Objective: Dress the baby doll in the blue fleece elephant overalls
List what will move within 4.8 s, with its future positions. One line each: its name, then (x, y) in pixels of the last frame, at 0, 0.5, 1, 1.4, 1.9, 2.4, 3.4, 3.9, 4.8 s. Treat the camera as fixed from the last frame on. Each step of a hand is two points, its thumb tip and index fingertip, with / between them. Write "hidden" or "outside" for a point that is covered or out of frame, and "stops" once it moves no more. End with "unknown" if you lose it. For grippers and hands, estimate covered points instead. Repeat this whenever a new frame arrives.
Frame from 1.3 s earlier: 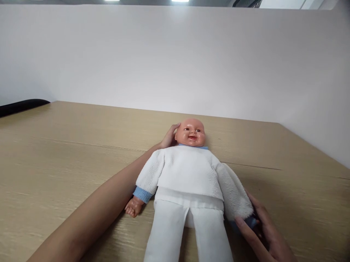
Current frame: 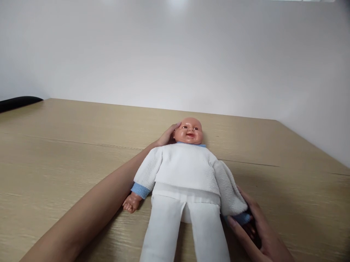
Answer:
blue fleece elephant overalls: hidden hidden hidden hidden hidden hidden outside outside (204, 233)
left hand: (181, 122)/(192, 128) (182, 123)/(193, 130) (183, 124)/(193, 130) (183, 123)/(193, 130) (180, 123)/(186, 128) (154, 141)/(159, 138) unknown
right hand: (231, 218)/(233, 189) (232, 218)/(234, 189) (232, 216)/(233, 188) (233, 216)/(233, 188) (229, 209)/(230, 184) (224, 200)/(229, 174) unknown

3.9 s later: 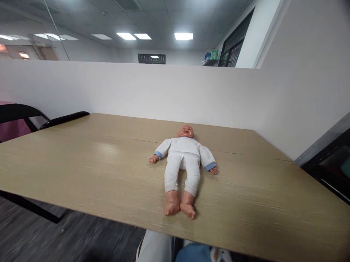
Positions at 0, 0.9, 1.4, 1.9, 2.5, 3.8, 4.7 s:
blue fleece elephant overalls: (200, 254) (194, 188) (197, 168) (197, 175) (197, 175) (194, 177) (207, 173)

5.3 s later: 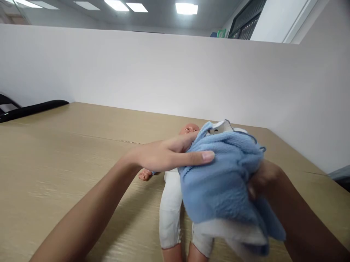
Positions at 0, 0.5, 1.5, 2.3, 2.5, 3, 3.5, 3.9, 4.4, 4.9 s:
blue fleece elephant overalls: (225, 182) (231, 177) outside (194, 224) (195, 237) outside (183, 255) (190, 246) (193, 220) (195, 234)
left hand: (218, 164)/(220, 157) (216, 169)/(212, 165) outside/(180, 258) (180, 207)/(179, 204) (176, 223)/(176, 210) outside/(166, 259) (164, 261)/(167, 236) (161, 233)/(157, 212) (165, 210)/(166, 206) (193, 210)/(195, 180)

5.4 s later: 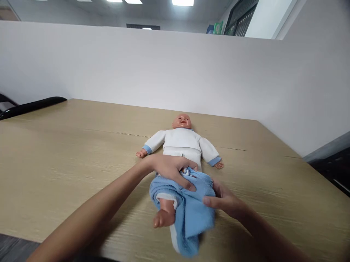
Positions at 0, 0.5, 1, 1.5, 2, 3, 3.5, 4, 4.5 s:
blue fleece elephant overalls: (187, 200) (190, 199) (193, 198) (190, 196) (194, 197) (192, 185) (194, 192) (197, 208) (196, 223)
left hand: (193, 195)/(192, 181) (190, 204)/(195, 189) (190, 202)/(198, 192) (201, 189)/(203, 190) (190, 200)/(200, 195) (197, 192)/(195, 194) (195, 204)/(207, 191) (197, 204)/(203, 188) (191, 218)/(198, 189)
right hand: (203, 201)/(191, 185) (209, 195)/(196, 179) (213, 202)/(198, 196) (210, 214)/(194, 203) (212, 192)/(199, 192) (206, 190)/(198, 184) (204, 189)/(200, 177) (211, 200)/(210, 190) (209, 230)/(213, 226)

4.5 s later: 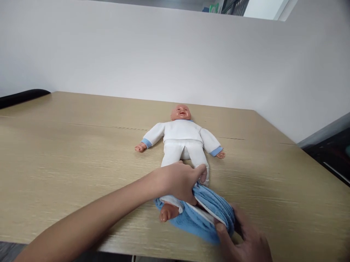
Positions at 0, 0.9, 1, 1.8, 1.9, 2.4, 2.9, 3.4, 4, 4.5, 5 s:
blue fleece elephant overalls: (201, 211) (198, 203) (198, 201) (198, 191) (197, 192) (196, 189) (192, 190) (186, 189) (186, 183) (181, 183) (180, 181)
left hand: (197, 207)/(202, 179) (198, 200)/(202, 172) (199, 202)/(202, 173) (204, 208)/(195, 177) (204, 207)/(195, 178) (196, 199)/(194, 175) (188, 207)/(192, 181) (167, 195)/(167, 179) (163, 164)/(164, 162) (160, 156)/(161, 157) (161, 156)/(160, 154)
right hand: (214, 217)/(217, 212) (213, 200)/(209, 190) (213, 199)/(211, 188) (211, 188)/(211, 177) (208, 190)/(210, 177) (211, 186)/(211, 180) (211, 200)/(206, 182) (212, 175)/(206, 174) (206, 165)/(200, 163) (204, 164)/(201, 166) (205, 162)/(202, 164)

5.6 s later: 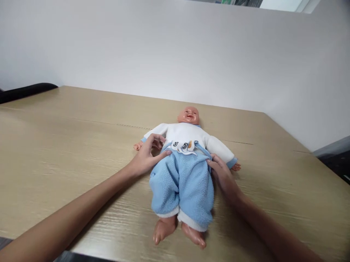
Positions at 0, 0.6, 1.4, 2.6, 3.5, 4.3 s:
baby doll in white top: (185, 148) (181, 153) (184, 152) (182, 152) (181, 152) (181, 155)
left hand: (171, 153)/(166, 144) (163, 147)/(161, 150) (171, 142)/(171, 137) (161, 143)/(165, 139) (162, 140)/(163, 143) (162, 138)/(161, 142)
right hand: (206, 160)/(207, 164) (207, 159)/(204, 159) (205, 144)/(199, 146) (206, 150)/(201, 145) (206, 150)/(202, 152) (207, 152)/(207, 155)

